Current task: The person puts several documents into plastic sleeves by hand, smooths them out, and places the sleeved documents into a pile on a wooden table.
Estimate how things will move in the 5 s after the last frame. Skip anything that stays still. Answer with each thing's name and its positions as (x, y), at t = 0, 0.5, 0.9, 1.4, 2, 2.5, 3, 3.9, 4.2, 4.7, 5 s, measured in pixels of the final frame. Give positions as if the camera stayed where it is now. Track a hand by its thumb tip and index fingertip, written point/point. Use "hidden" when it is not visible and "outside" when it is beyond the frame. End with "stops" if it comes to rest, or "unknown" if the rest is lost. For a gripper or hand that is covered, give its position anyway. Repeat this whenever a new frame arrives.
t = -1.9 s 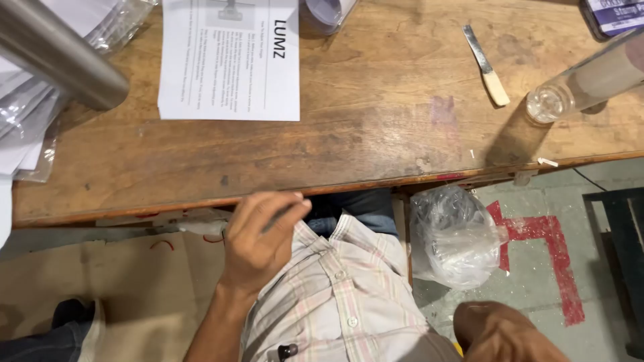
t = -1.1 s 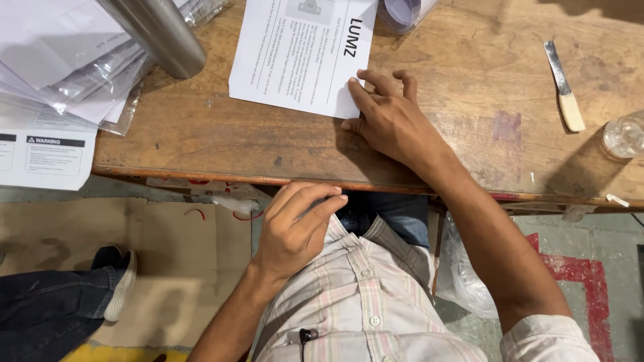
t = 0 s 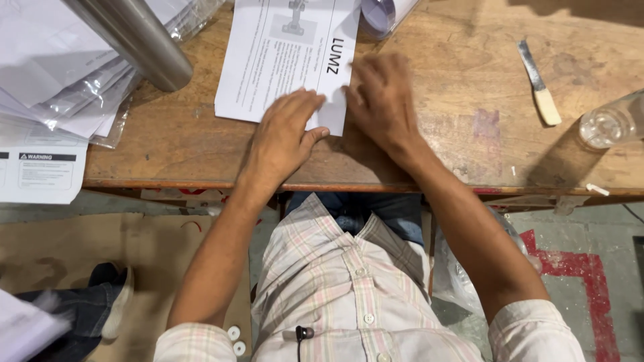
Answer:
clear plastic sleeve with white papers: (385, 14) (427, 26) (474, 40) (475, 106) (459, 155) (428, 165) (433, 140) (427, 131) (426, 127) (423, 139) (424, 140)
left hand: (326, 137)/(319, 96) (330, 130)/(315, 88) (355, 107)/(340, 84) (373, 130)/(359, 129) (360, 157)/(346, 133) (347, 202)/(323, 151) (362, 182)/(362, 157) (437, 148)/(437, 93) (435, 151)/(434, 92) (401, 66)/(402, 66) (391, 72)/(399, 50)

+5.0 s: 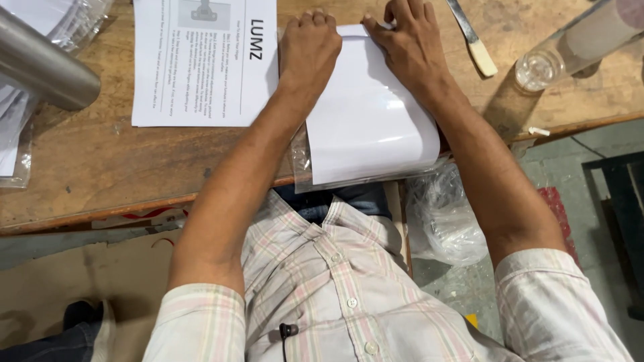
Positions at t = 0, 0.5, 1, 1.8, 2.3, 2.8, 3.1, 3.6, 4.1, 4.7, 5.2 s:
clear plastic sleeve with white papers: (366, 107) (368, 109) (384, 79) (380, 70) (380, 70) (380, 71) (381, 73) (372, 66) (374, 67) (377, 69) (381, 69)
left hand: (322, 42)/(325, 16) (311, 50)/(323, 8) (396, 120)/(398, 86) (377, 148)/(381, 126) (389, 142)/(383, 130) (392, 134)/(414, 104) (384, 140)/(426, 107) (421, 118)/(439, 107) (406, 115)/(450, 113) (413, 125)/(446, 116) (415, 127)/(446, 114)
right hand: (385, 32)/(370, 21) (406, 32)/(393, 24) unknown

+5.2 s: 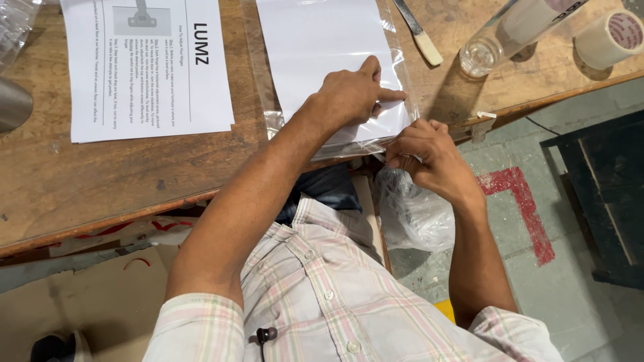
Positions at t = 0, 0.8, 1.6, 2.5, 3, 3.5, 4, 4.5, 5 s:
clear plastic sleeve with white papers: (332, 62) (331, 59) (331, 65) (331, 63) (323, 71) (318, 74) (321, 73) (324, 74) (318, 70)
left hand: (375, 116)/(402, 100) (371, 118)/(386, 97) (356, 119)/(378, 102) (359, 180)/(376, 112) (327, 184)/(333, 129) (317, 178)/(315, 138) (320, 180)/(322, 157) (315, 171)/(320, 166) (300, 161)/(323, 145)
right hand: (389, 164)/(389, 157) (362, 146)/(352, 143) (322, 160)/(321, 146) (347, 196)/(333, 178) (394, 164)/(406, 139) (400, 143)/(416, 112) (366, 158)/(367, 141) (363, 154)/(366, 154) (361, 129)/(365, 126)

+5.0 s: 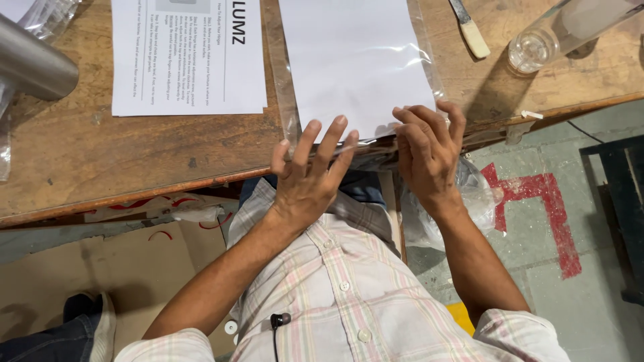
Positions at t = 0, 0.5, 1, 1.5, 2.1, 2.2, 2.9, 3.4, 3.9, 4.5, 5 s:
clear plastic sleeve with white papers: (357, 60) (346, 61) (343, 52) (327, 49) (362, 45) (346, 107) (344, 19) (339, 42) (357, 49) (356, 53) (348, 52)
single LUMZ instruction sheet: (187, 32) (187, 32) (187, 32) (185, 66) (203, 52) (284, 10) (378, 83) (498, 132) (441, 228) (441, 213) (440, 192)
left hand: (326, 153)/(352, 139) (335, 159)/(340, 128) (344, 154)/(343, 129) (346, 156)/(337, 117) (346, 148)/(346, 127) (344, 147)/(342, 117) (345, 152)/(344, 140) (341, 150)/(347, 120) (336, 142)/(350, 100) (332, 141)/(355, 107) (320, 158)/(355, 124)
right hand: (395, 126)/(401, 123) (357, 233)/(351, 186) (256, 171)/(231, 117) (228, 177)/(201, 119) (233, 61)/(220, 35) (322, 11)/outside (463, 110)/(498, 63) (616, 211)/(613, 181) (518, 276)/(512, 255) (506, 275)/(508, 254) (499, 271)/(499, 245)

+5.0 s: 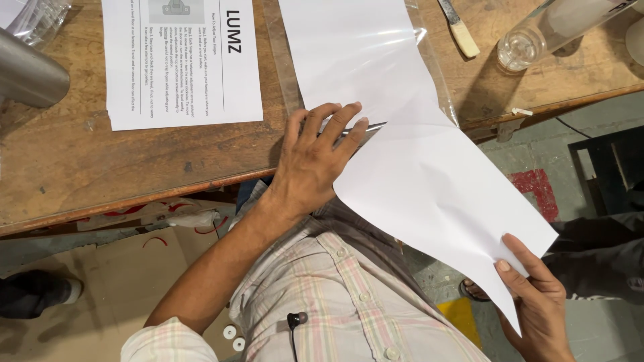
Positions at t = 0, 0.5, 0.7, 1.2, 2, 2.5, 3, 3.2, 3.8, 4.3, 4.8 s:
clear plastic sleeve with white papers: (354, 52) (356, 54) (353, 54) (364, 53) (384, 57) (369, 55) (367, 54) (359, 57) (358, 67) (353, 68) (359, 62)
single LUMZ instruction sheet: (443, 191) (441, 182) (447, 182) (454, 179) (397, 78) (373, 57) (368, 53) (361, 54) (361, 64) (355, 66) (361, 59)
left hand: (326, 159)/(362, 124) (333, 165)/(364, 127) (330, 160)/(365, 129) (351, 155)/(391, 123) (373, 162)/(406, 128) (377, 172)/(402, 128) (389, 202)/(389, 148) (371, 224)/(381, 168) (349, 157)/(340, 123) (320, 152)/(320, 120) (331, 172)/(346, 135)
right hand: (503, 267)/(503, 242) (510, 265)/(511, 240) (505, 263)/(507, 237) (484, 267)/(482, 226) (430, 146)/(425, 127) (411, 121)/(403, 108) (408, 123)/(399, 113) (462, 144)/(458, 131) (458, 109)/(470, 73) (461, 109)/(473, 65) (447, 125)/(451, 93)

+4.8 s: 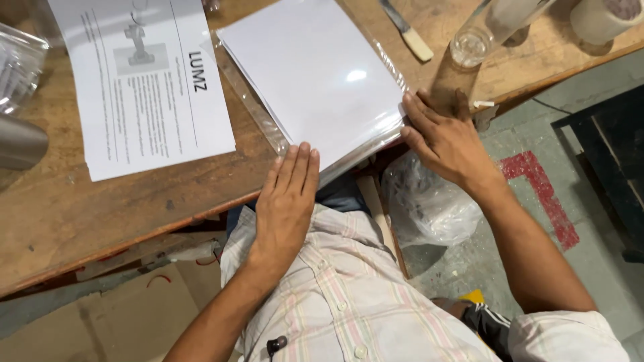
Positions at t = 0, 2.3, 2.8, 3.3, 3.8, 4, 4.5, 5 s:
clear plastic sleeve with white papers: (314, 80) hidden outside stops
single LUMZ instruction sheet: (314, 78) hidden outside stops
right hand: (407, 126)/(407, 96) (370, 107)/(364, 89) (378, 199)/(362, 169) (453, 320)/(415, 289) (389, 293)/(364, 244) (372, 303)/(347, 255) (342, 287)/(322, 267) (334, 294)/(316, 283)

